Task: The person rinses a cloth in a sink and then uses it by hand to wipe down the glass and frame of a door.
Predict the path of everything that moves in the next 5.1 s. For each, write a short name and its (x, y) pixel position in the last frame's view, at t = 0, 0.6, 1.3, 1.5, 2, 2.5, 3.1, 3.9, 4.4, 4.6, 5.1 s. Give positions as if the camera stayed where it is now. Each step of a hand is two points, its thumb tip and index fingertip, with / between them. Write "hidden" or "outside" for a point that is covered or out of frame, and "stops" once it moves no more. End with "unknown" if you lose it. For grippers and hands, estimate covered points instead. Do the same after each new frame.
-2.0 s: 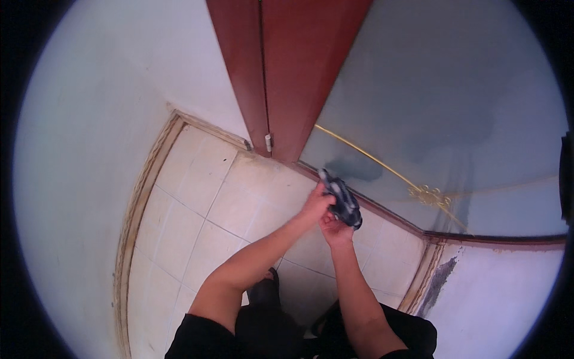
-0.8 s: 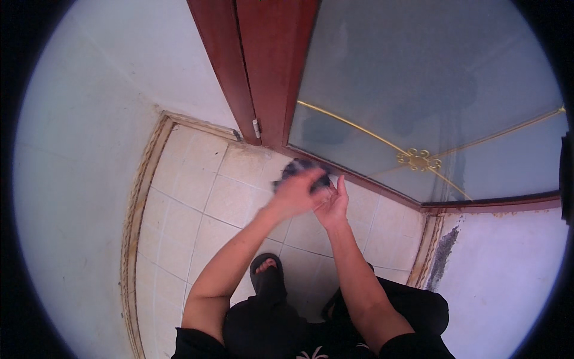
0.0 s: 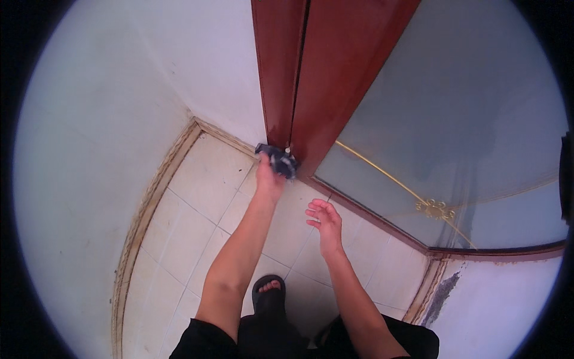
dark plaid cloth: (281, 161) (299, 146) (306, 172) (303, 171) (337, 176) (405, 245) (391, 240) (489, 247) (441, 246) (416, 227) (507, 229)
left hand: (263, 152)/(270, 148) (318, 159)/(293, 136) (297, 185)/(310, 171) (287, 177)/(288, 159) (337, 181)/(319, 159) (402, 257)/(410, 236) (366, 240)/(370, 233) (398, 253)/(401, 247) (385, 248)/(389, 241) (394, 240)/(401, 232) (392, 237)/(405, 223)
right hand: (319, 207)/(314, 201) (315, 205)/(308, 204) (314, 231)/(316, 229) (332, 248)/(329, 247) (346, 239)/(339, 238) (403, 252)/(400, 242) (392, 246)/(402, 239) (472, 249)/(488, 243) (451, 249)/(451, 251) (430, 226)/(426, 224) (494, 225)/(517, 224)

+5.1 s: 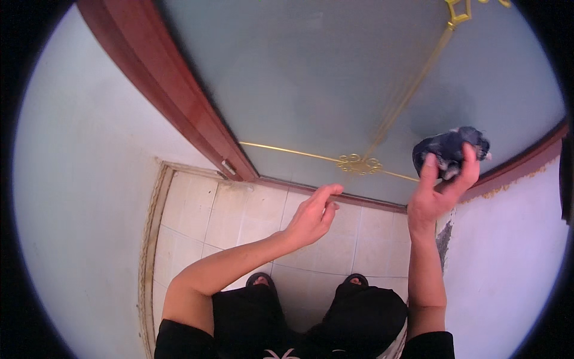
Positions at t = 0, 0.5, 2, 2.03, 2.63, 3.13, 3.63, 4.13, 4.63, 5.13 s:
dark plaid cloth: (448, 152) (308, 189) (272, 212) (270, 214) (237, 241) (225, 259) outside hidden hidden hidden
left hand: (331, 206)/(339, 189) (290, 198)/(277, 186) (265, 188)/(278, 200) (261, 193)/(273, 204) (228, 221)/(250, 227) (226, 241)/(237, 262) (229, 333)/outside unknown
right hand: (428, 155)/(460, 141) (295, 200)/(292, 185) (431, 202)/(422, 199) (433, 202)/(424, 198) unknown

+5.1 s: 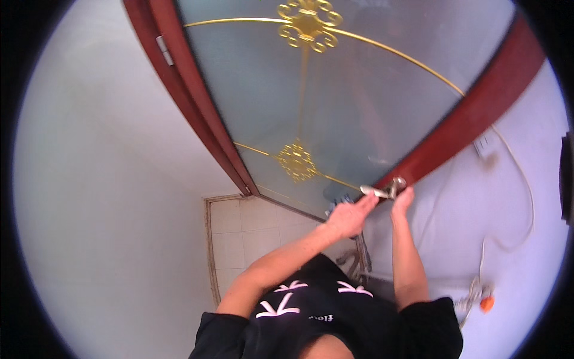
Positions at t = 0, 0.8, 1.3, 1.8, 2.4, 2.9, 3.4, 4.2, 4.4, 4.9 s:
dark plaid cloth: (341, 210) (341, 200) (332, 193) (326, 201) (312, 236) (274, 280) (220, 291) (185, 268) (191, 267) (253, 273)
red-framed frosted glass door with gold ornaments: (298, 148) (298, 148) (305, 146) (302, 150) (319, 174) (325, 110) (207, 159) (184, 147) (185, 149) (174, 23)
left hand: (361, 220)/(374, 197) (353, 204)/(367, 191) (349, 209)/(370, 199) (341, 219)/(362, 210) (328, 255)/(345, 243) (276, 278)/(288, 258) (227, 282)/(231, 275) (179, 256)/(176, 253) (183, 254)/(185, 256) (241, 258)/(254, 258)
right hand: (410, 187)/(403, 183) (410, 194)/(402, 188) (415, 202)/(410, 194) (412, 219)/(404, 210) (380, 260)/(379, 252) (326, 293)/(322, 285) (236, 306)/(236, 296) (251, 297)/(249, 291) (257, 297)/(256, 293) (272, 282)/(269, 276)

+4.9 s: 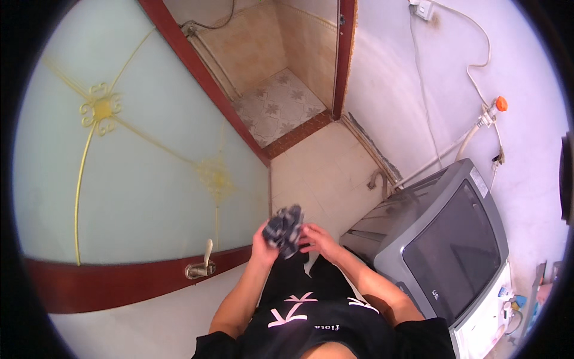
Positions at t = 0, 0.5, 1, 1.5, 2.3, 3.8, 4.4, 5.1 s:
dark plaid cloth: (284, 231) (322, 157) (305, 110) outside hidden outside (360, 26) (344, 60)
left hand: (267, 222)/(279, 217) (297, 148)/(300, 146) (284, 99)/(298, 99) outside unknown
right hand: (304, 231)/(300, 228) (340, 155)/(339, 151) (325, 106)/(322, 100) (323, 14)/(322, 9) unknown

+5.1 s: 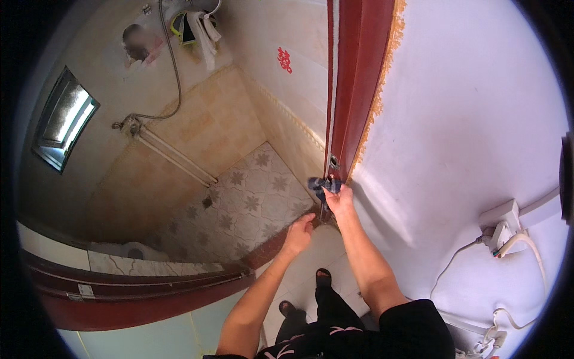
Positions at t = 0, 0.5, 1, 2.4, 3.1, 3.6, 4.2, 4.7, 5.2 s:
dark plaid cloth: (325, 188) (372, 140) (330, 176) (121, 279) (41, 263) hidden hidden hidden hidden
left hand: (309, 225)/(311, 215) (298, 218)/(303, 209) (291, 240)/(293, 227) (141, 312)/(135, 307) (81, 313)/(63, 305) unknown
right hand: (338, 184)/(335, 179) (351, 165)/(347, 148) (348, 188)/(339, 173) (123, 292)/(124, 287) (46, 281)/(44, 277) unknown

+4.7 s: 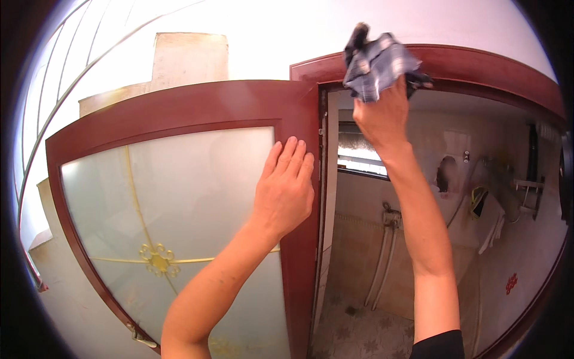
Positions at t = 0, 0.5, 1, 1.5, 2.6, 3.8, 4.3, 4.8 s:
dark plaid cloth: (380, 66) (292, 58) (277, 110) (273, 198) (256, 69) (88, 118) (196, 91) (293, 134)
left hand: (302, 179)/(309, 156) (299, 182)/(307, 158) (291, 185)/(291, 159) (289, 241)/(297, 214) (243, 82)/(239, 79) (86, 115)/(87, 120) (192, 80)/(185, 74) (312, 171)/(312, 143)
right hand: (364, 87)/(358, 64) (297, 65)/(308, 69) (280, 133)/(278, 104) (289, 198)/(288, 181) (252, 66)/(250, 54) (174, 85)/(187, 92) (227, 108)/(219, 101) (328, 154)/(326, 129)

